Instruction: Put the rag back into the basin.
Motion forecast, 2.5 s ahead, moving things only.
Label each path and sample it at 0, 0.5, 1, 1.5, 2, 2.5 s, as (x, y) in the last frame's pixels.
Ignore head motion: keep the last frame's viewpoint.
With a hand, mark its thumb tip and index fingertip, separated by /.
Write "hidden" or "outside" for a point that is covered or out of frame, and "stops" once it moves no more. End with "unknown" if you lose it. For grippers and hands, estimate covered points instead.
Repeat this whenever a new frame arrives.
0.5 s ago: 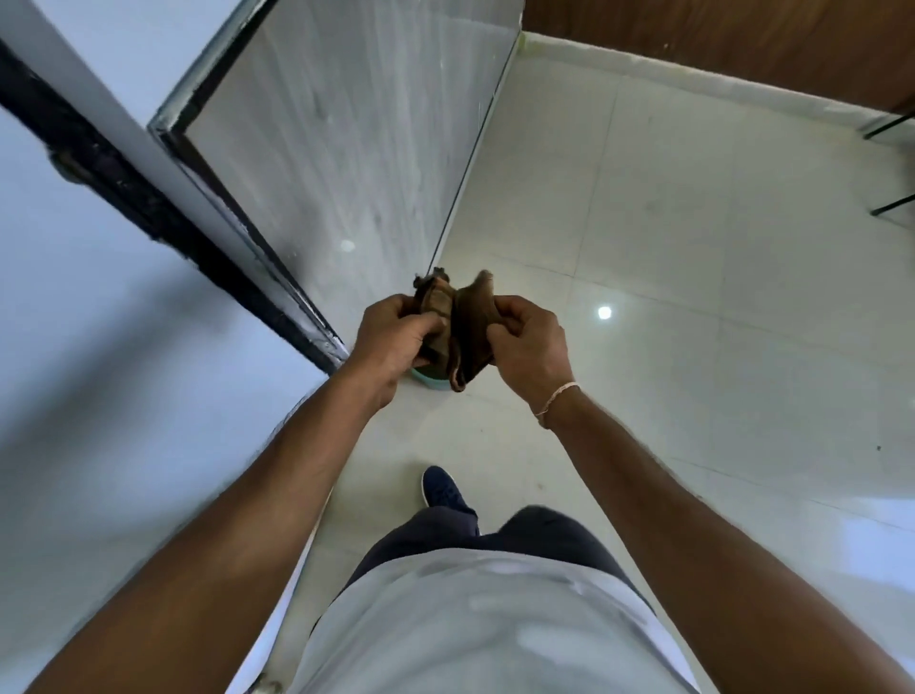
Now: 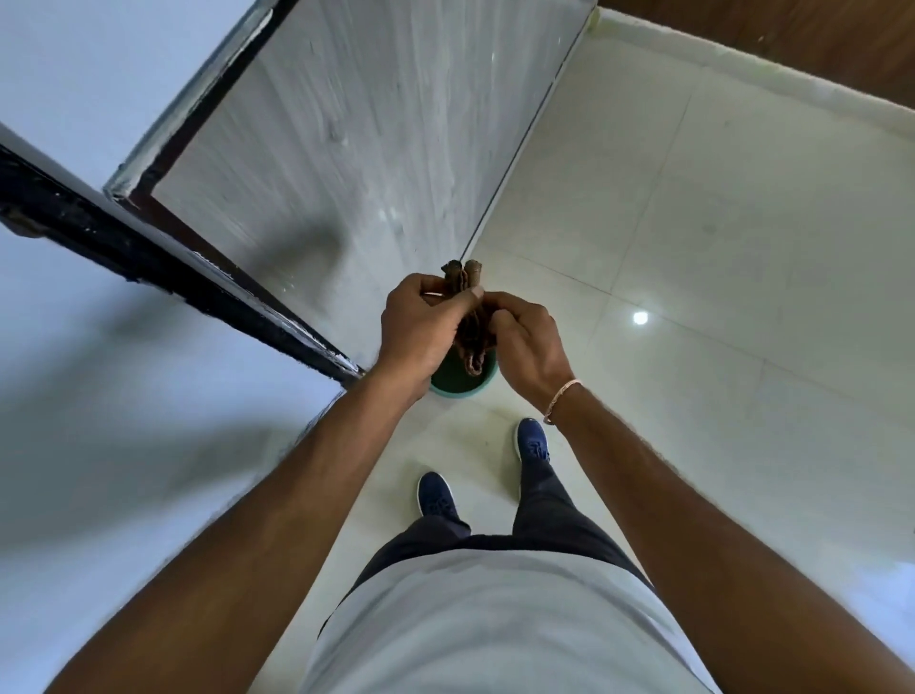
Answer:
brown rag: (467, 318) (477, 276) (451, 319) (451, 352) (449, 371) (445, 359)
left hand: (488, 288)/(458, 290) (484, 266)/(444, 259) (431, 332)/(412, 338) (444, 376)/(432, 371) (435, 380)/(425, 372) (441, 363)/(426, 354)
right hand: (503, 318)/(470, 308) (500, 288)/(496, 291) (465, 319)/(474, 316) (460, 354)/(460, 347) (459, 359)/(459, 356) (452, 351)/(448, 347)

